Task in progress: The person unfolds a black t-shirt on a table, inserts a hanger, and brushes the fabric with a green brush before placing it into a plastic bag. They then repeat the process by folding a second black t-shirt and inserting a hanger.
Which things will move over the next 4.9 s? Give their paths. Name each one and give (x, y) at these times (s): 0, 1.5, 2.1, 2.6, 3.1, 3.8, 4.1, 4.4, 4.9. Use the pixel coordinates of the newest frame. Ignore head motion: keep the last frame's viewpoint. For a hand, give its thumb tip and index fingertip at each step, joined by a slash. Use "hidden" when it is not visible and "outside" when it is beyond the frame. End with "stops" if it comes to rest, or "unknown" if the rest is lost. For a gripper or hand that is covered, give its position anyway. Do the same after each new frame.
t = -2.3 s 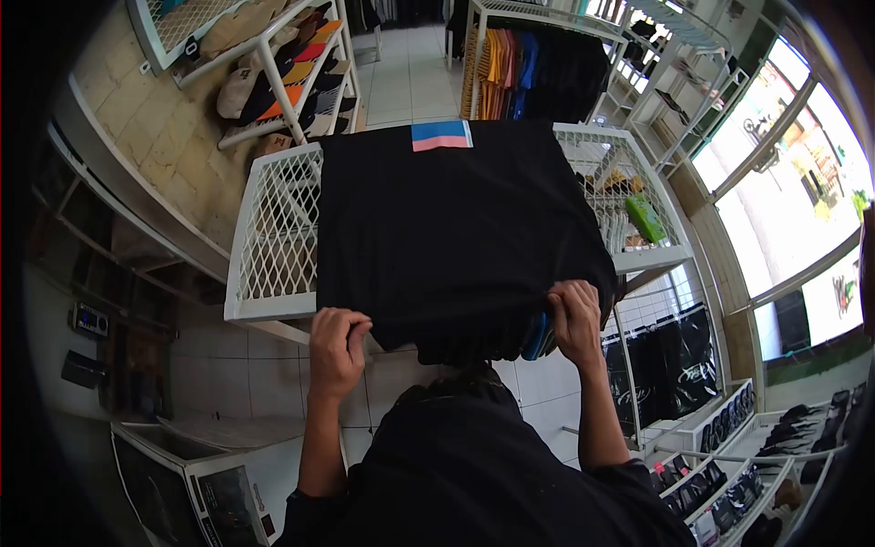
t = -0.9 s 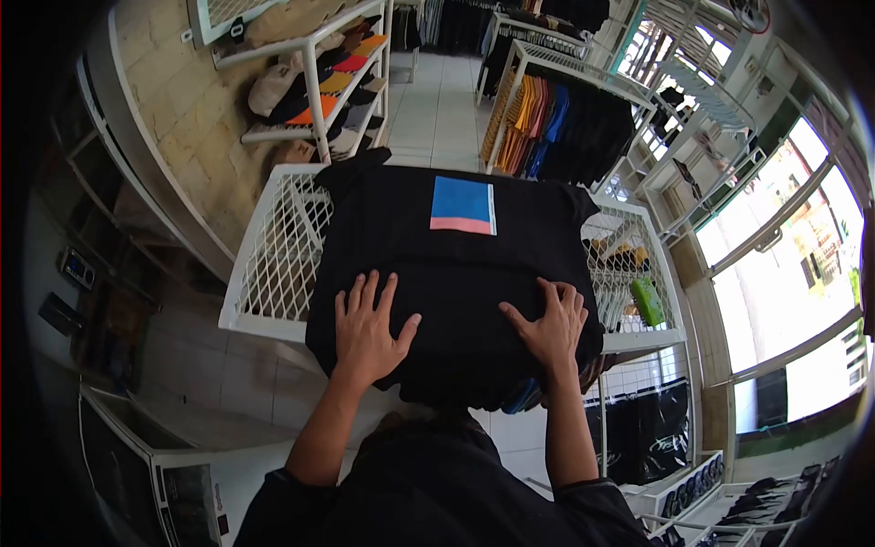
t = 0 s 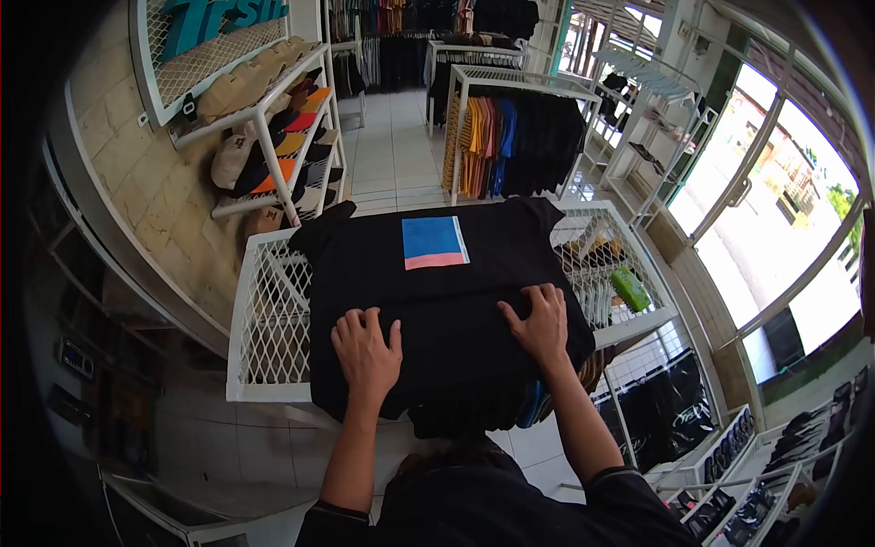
black t-shirt with blue and pink print: (440, 290) (438, 319) (437, 311) (439, 306) (438, 310) (438, 318) (438, 328) (435, 326) (429, 322)
left hand: (394, 323)/(375, 316) (395, 422)/(385, 415) (410, 345)/(378, 322) (408, 346)/(375, 315) (406, 349)/(375, 319) (372, 420)/(370, 409) (388, 390)/(373, 369) (395, 347)/(374, 330) (391, 347)/(372, 327)
right hand: (503, 305)/(525, 295) (521, 373)/(527, 365) (508, 310)/(520, 315) (505, 306)/(539, 275) (503, 306)/(538, 274) (529, 389)/(530, 378) (510, 348)/(517, 338) (508, 306)/(520, 297) (435, 242)/(445, 233)

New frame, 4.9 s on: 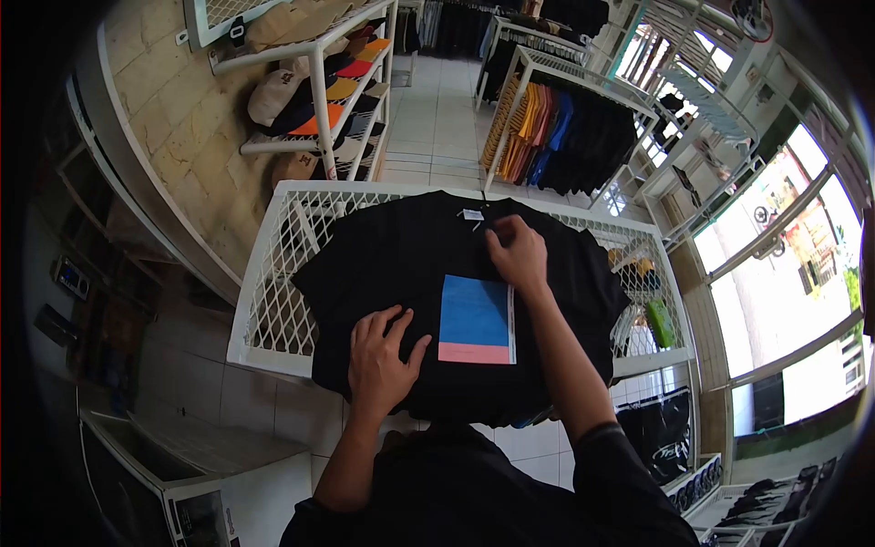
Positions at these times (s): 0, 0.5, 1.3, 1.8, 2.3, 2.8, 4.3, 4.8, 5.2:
black t-shirt with blue and pink print: (468, 317) (466, 300) (470, 305) (471, 303) (472, 303) (471, 302) (550, 460) (592, 485) (546, 516)
white hanger with red logo: hidden (476, 190) (483, 175) (481, 172) (476, 167) (485, 165) (719, 473) (695, 505) (611, 545)
left hand: (424, 337)/(407, 312) (423, 341)/(408, 313) (455, 202)/(448, 179) (450, 195)/(449, 179) (450, 193)/(449, 178) (450, 192)/(449, 175) (595, 400)/(625, 328) (602, 444)/(592, 414) (542, 485)/(491, 473)
right hand: (489, 233)/(501, 225) (480, 196)/(491, 191) (484, 138)/(484, 142) (485, 200)/(492, 204) (480, 206)/(481, 191) (497, 213)/(504, 213) (661, 378)/(685, 358) (661, 320)/(672, 304) (651, 328)/(668, 301)

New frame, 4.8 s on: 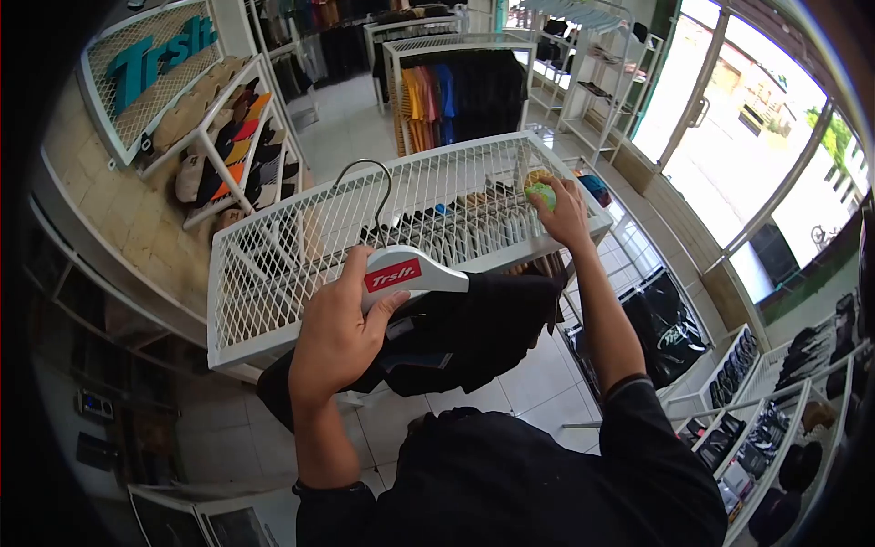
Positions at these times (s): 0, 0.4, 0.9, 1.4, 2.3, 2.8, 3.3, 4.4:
black t-shirt with blue and pink print: (431, 339) (408, 385) (346, 466) (280, 457) (412, 454) (427, 472) (423, 478) (414, 465)
white hanger with red logo: (394, 273) (336, 333) (250, 416) (234, 395) (379, 408) (406, 424) (407, 444) (426, 497)
green brush: (541, 197) (518, 196) (379, 317) (344, 373) (490, 459) (508, 471) (494, 476) (588, 464)
left hand: (403, 289)/(380, 264) (350, 333)/(318, 335) (252, 412)/(250, 412) (230, 397)/(234, 392) (379, 412)/(376, 411) (409, 427)/(404, 425) (412, 449)/(405, 443) (407, 489)/(435, 492)
right hand: (533, 195)/(543, 178) (508, 202)/(516, 172) (370, 328)/(376, 285) (341, 373)/(344, 359) (472, 455)/(516, 453) (489, 468)/(533, 465) (482, 474)/(523, 468) (582, 464)/(608, 452)

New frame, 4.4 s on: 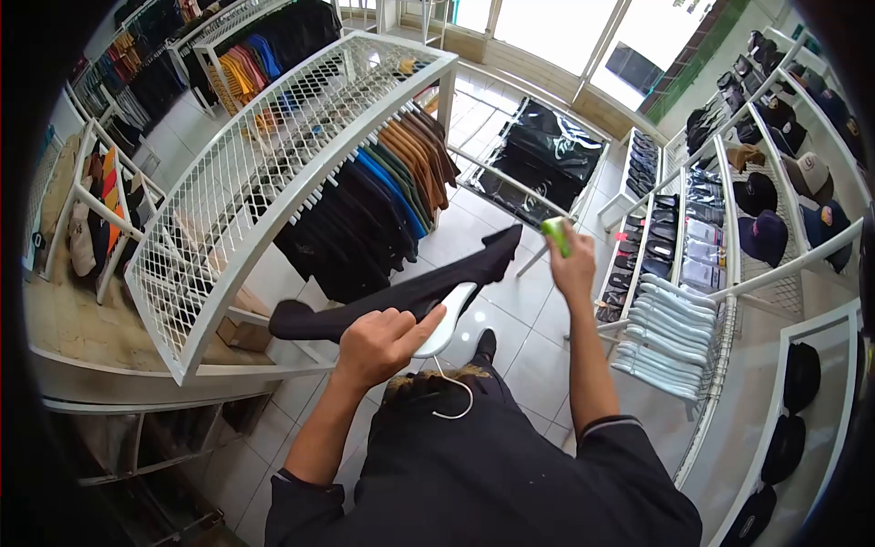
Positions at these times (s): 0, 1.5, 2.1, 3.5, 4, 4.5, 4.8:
black t-shirt with blue and pink print: (403, 297) (559, 295) (515, 295) (524, 271) (506, 289) (493, 301) (495, 301)
white hanger with red logo: (437, 325) (517, 284) (484, 259) (472, 233) (453, 249) (449, 275) (448, 299)
green brush: (556, 237) (623, 284) (602, 272) (613, 247) (603, 262) (585, 261) (603, 248)
left hand: (416, 334)/(441, 308) (516, 296)/(526, 267) (497, 263)/(492, 274) (483, 232)/(466, 267) (459, 254)/(450, 280) (464, 289)/(463, 272) (449, 301)/(461, 276)
right hand: (551, 240)/(566, 219) (608, 285)/(643, 271) (590, 273)/(616, 266) (603, 240)/(627, 241) (593, 260)/(619, 251) (568, 265)/(603, 239) (598, 245)/(621, 237)

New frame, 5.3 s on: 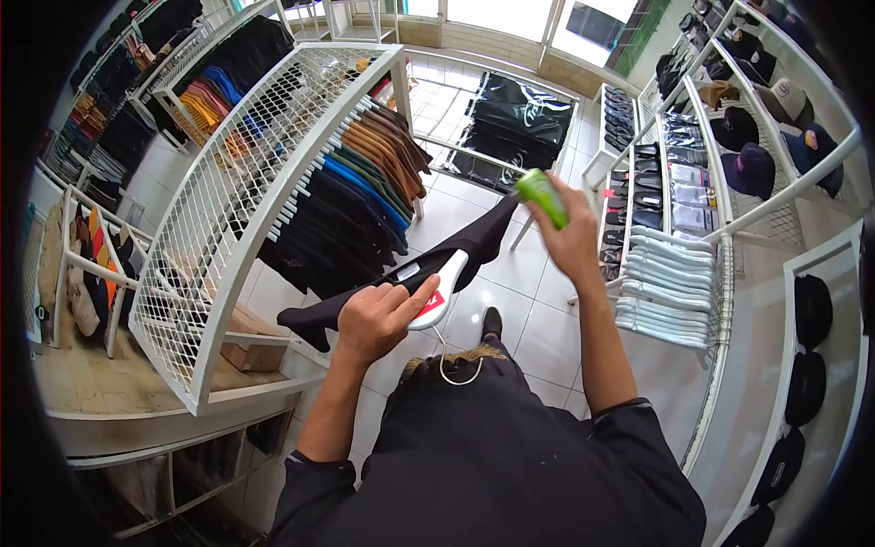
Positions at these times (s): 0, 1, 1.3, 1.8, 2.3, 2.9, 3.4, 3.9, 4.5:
black t-shirt with blue and pink print: (424, 267) (401, 217) (394, 208) (371, 300) (377, 371) (313, 330) (287, 311) (302, 291) (308, 264)
white hanger with red logo: (431, 299) (372, 222) (370, 219) (345, 335) (312, 343) (269, 310) (237, 278) hidden hidden
green brush: (541, 198) (416, 97) (342, 74) stops
left hand: (414, 302)/(435, 274) (384, 224)/(374, 215) (382, 213)/(370, 219) (352, 323)/(345, 334) (329, 337)/(315, 341) (281, 306)/(265, 309) (290, 310)/(275, 307) (302, 275)/(289, 272) (323, 270)/(308, 267)
right hand: (529, 207)/(551, 172) (420, 104)/(427, 83) (345, 80)/(346, 60) (321, 135)/(314, 114) (397, 355)/(384, 352) (344, 346)/(335, 335) (298, 316)/(290, 306) (305, 272)/(294, 253) (350, 261)/(334, 236)

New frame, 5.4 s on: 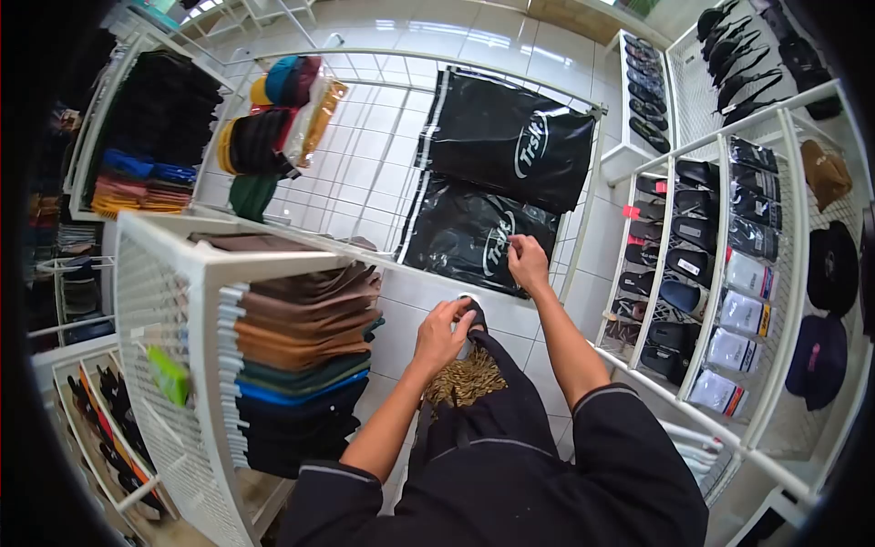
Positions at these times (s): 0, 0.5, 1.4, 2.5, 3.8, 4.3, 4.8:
green brush: (168, 375) (168, 375) (168, 375) (168, 375) (168, 375) (166, 376) (155, 325)
black plastic bag with white logo: (476, 238) (475, 234) (454, 222) (228, 447) (195, 468) stops
left hand: (472, 315)/(468, 302) (486, 254)/(480, 246) (461, 246)/(456, 242) (246, 536)/(229, 525) outside (221, 499)/(208, 491) (213, 475)/(201, 471)
right hand: (509, 248)/(510, 240) (505, 215)/(509, 200) (480, 227)/(482, 207) (235, 512)/(193, 470) outside/(237, 534) (166, 388)/(140, 369) (165, 348)/(135, 324)

